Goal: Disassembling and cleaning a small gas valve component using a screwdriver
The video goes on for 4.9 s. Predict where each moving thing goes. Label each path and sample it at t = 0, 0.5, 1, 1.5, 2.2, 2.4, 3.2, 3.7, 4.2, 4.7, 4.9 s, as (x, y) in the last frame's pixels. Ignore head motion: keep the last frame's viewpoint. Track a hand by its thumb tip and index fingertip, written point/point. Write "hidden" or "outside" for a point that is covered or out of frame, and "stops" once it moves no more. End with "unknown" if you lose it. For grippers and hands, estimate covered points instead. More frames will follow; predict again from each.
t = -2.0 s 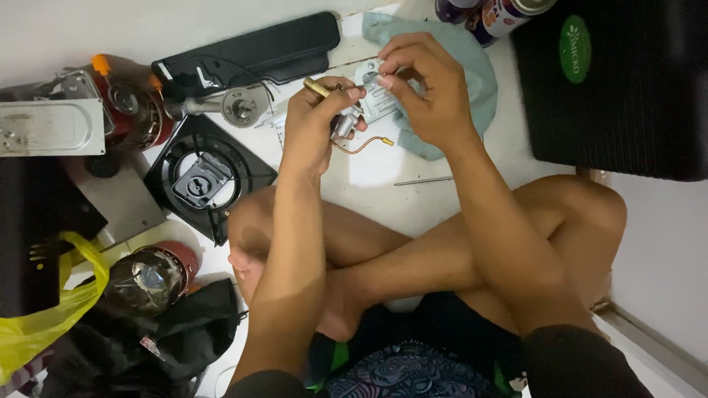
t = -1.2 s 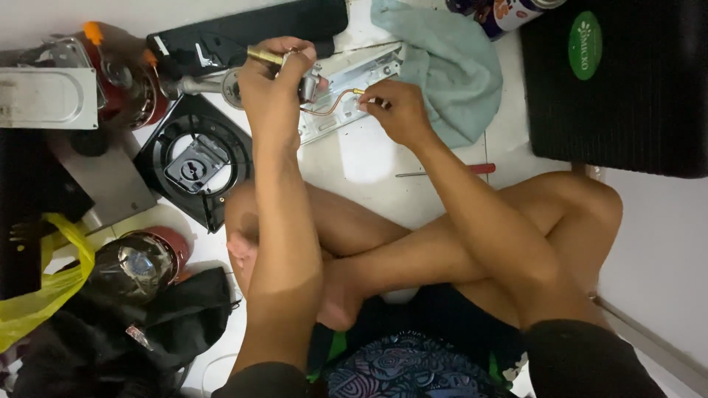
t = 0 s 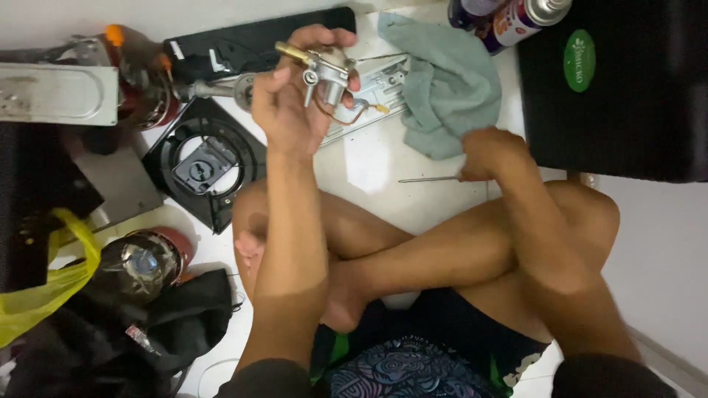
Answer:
metal gas valve with brass stem and copper tube: (329, 73) (315, 75) (304, 54) (303, 51) (325, 54) (340, 51) (368, 54) (360, 48) (348, 50) (348, 58) (345, 57)
red-handled screwdriver: (449, 178) (437, 176) (426, 182) (430, 169) (424, 158) (422, 132) (433, 114) (430, 116) (428, 115) stops
left hand: (281, 70)/(327, 32) (281, 74)/(304, 19) (275, 51)/(287, 33) (246, 49)/(304, 20) (348, 52)/(329, 9) (366, 77)/(340, 3) (388, 85)/outside (379, 73)/(351, 12) (348, 56)/(336, 19) (301, 35)/(345, 25) (288, 37)/(348, 27)
right hand: (470, 178)/(478, 164) (454, 172)/(454, 176) (442, 182)/(443, 180) (452, 179)/(451, 183) (443, 172)/(440, 180) (441, 150)/(437, 157) (440, 133)/(435, 131) stops

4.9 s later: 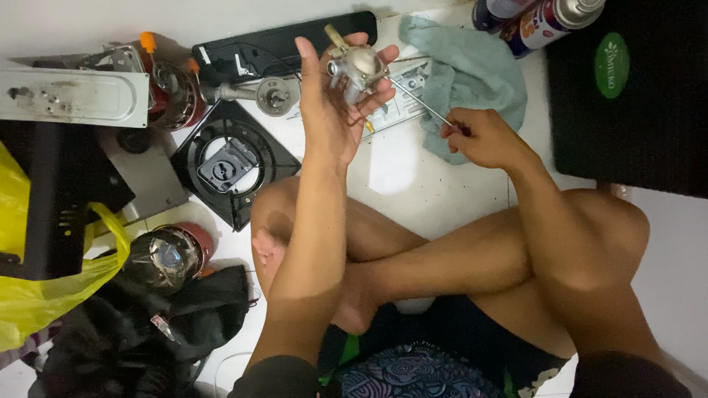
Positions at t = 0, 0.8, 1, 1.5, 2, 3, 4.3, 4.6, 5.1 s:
metal gas valve with brass stem and copper tube: (357, 69) (331, 58) (335, 62) (334, 58) (336, 60) (338, 60) (347, 62) stops
red-handled screwdriver: (444, 119) (421, 164) (418, 159) (418, 163) (417, 167) (430, 161) (416, 164) stops
left hand: (302, 50)/(362, 38) (302, 49)/(341, 23) (299, 48)/(344, 26) (298, 53)/(339, 20) (298, 53)/(342, 21) (324, 70)/(344, 19) (357, 59)/(363, 32) (353, 54)/(362, 34) (355, 53)/(362, 36)
right hand: (455, 142)/(447, 139) (440, 175)/(411, 186) (432, 169)/(407, 181) (438, 178)/(412, 186) (440, 180)/(413, 189) (456, 159)/(424, 186) (431, 173)/(436, 207) (428, 173)/(433, 208) (425, 169)/(430, 205)

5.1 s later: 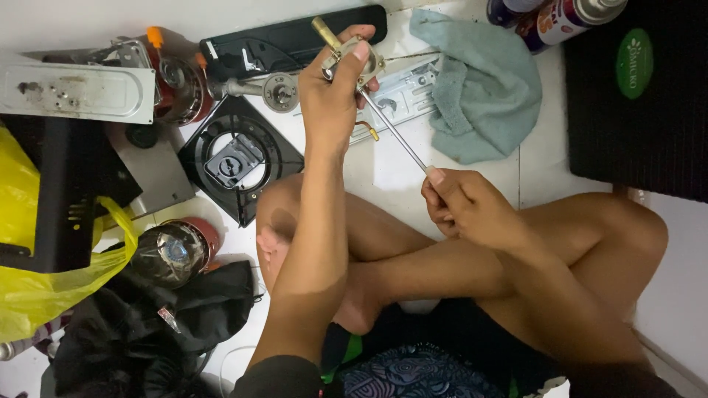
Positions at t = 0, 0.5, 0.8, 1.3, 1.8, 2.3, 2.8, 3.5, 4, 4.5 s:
metal gas valve with brass stem and copper tube: (353, 62) (351, 62) (351, 62) (347, 63) (359, 68) (379, 71) (380, 70) (365, 69) (345, 61) (349, 59)
red-handled screwdriver: (420, 166) (419, 167) (417, 166) (415, 165) (409, 176) (412, 164) (414, 162) (411, 153) (416, 161) (432, 156)
left hand: (361, 50)/(370, 32) (362, 49)/(367, 32) (362, 51)/(367, 36) (363, 54)/(366, 35) (373, 63)/(377, 42) (400, 71)/(402, 58) (403, 70)/(403, 56) (386, 62)/(377, 53) (300, 47)/(355, 27) (304, 47)/(362, 22)
right hand: (432, 171)/(437, 208) (431, 174)/(435, 208) (429, 176)/(433, 210) (424, 189)/(436, 197) (428, 177)/(433, 215) (399, 183)/(432, 203) (399, 177)/(428, 197) (402, 158)/(421, 184) (434, 177)/(416, 190) (462, 160)/(438, 190)

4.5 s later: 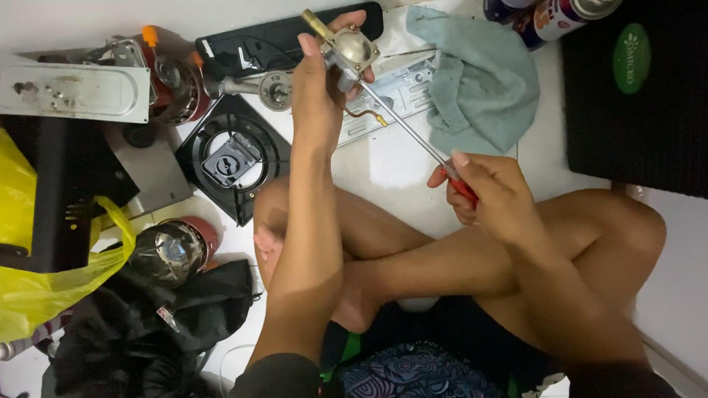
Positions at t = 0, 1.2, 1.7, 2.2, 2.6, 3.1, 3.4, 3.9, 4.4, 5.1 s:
red-handled screwdriver: (430, 150) (440, 131) (440, 130) (438, 127) (444, 122) (443, 126) (445, 121) (443, 120) (443, 117) (438, 124)
left hand: (302, 41)/(360, 17) (348, 43)/(358, 15) (346, 42)/(358, 19) (344, 44)/(353, 12) (338, 88)/(354, 10) (343, 88)/(354, 10) stops
right hand: (460, 154)/(437, 184) (465, 145)/(455, 153) (475, 139)/(461, 146) (450, 151)/(472, 139) (469, 139)/(469, 140) (467, 137)/(456, 150) (470, 132)/(461, 143) (452, 146)/(469, 131) (456, 144)/(474, 135) (449, 154)/(475, 140)

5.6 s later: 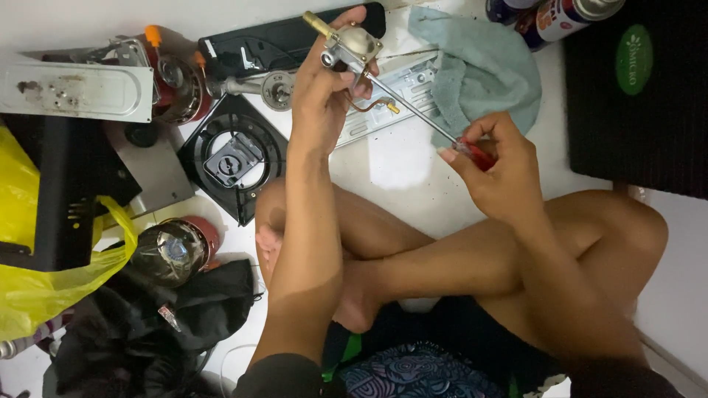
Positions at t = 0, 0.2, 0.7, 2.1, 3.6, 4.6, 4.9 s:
metal gas valve with brass stem and copper tube: (351, 51) (349, 50) (347, 52) (347, 81) (335, 70) (333, 79) (333, 79)
red-handled screwdriver: (437, 127) (437, 126) (437, 130) (458, 166) (460, 172) (445, 165) (442, 163)
small brass screw: hidden hidden hidden hidden (398, 138) (400, 125) (398, 120)
left hand: (348, 84)/(359, 13) (353, 83)/(358, 13) (360, 92)/(357, 15) (370, 136)/(335, 27) (326, 122)/(376, 79) (366, 128)/(358, 36) (368, 126)/(353, 35)
right hand: (448, 154)/(470, 140) (462, 145)/(456, 131) (451, 149)/(459, 144) (455, 189)/(490, 160) (459, 195)/(496, 169) (444, 192)/(471, 168) (440, 193)/(464, 166)

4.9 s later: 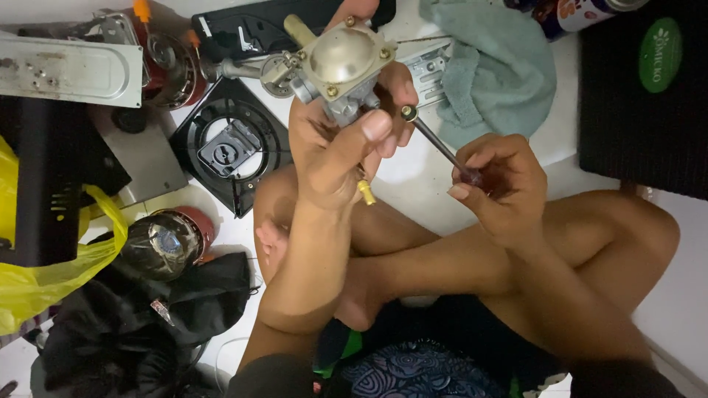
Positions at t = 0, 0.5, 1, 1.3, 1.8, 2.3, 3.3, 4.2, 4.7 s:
metal gas valve with brass stem and copper tube: (343, 69) (348, 71) (322, 63) (299, 55) (325, 84) (333, 76) (368, 94) (370, 96) (363, 93)
red-handled screwdriver: (454, 160) (449, 163) (447, 159) (454, 137) (438, 146) (424, 137) (427, 129) (426, 128) (420, 128)
small brass screw: (408, 113) (403, 120) (403, 120) (428, 80) (422, 99) (398, 87) (414, 91) (414, 96) (406, 94)
left hand: (381, 123)/(366, 18) (391, 128)/(370, 21) (356, 107)/(339, 9) (346, 83)/outside (396, 120)/(328, 27) (397, 106)/(336, 23) (424, 114)/(364, 41) stops
right hand: (450, 191)/(477, 164) (446, 193)/(474, 165) (448, 190)/(473, 162) (450, 173)/(471, 149) (439, 182)/(449, 158) (427, 175)/(437, 153) (424, 145)/(424, 130) (425, 138)/(414, 129) (434, 132)/(410, 134)

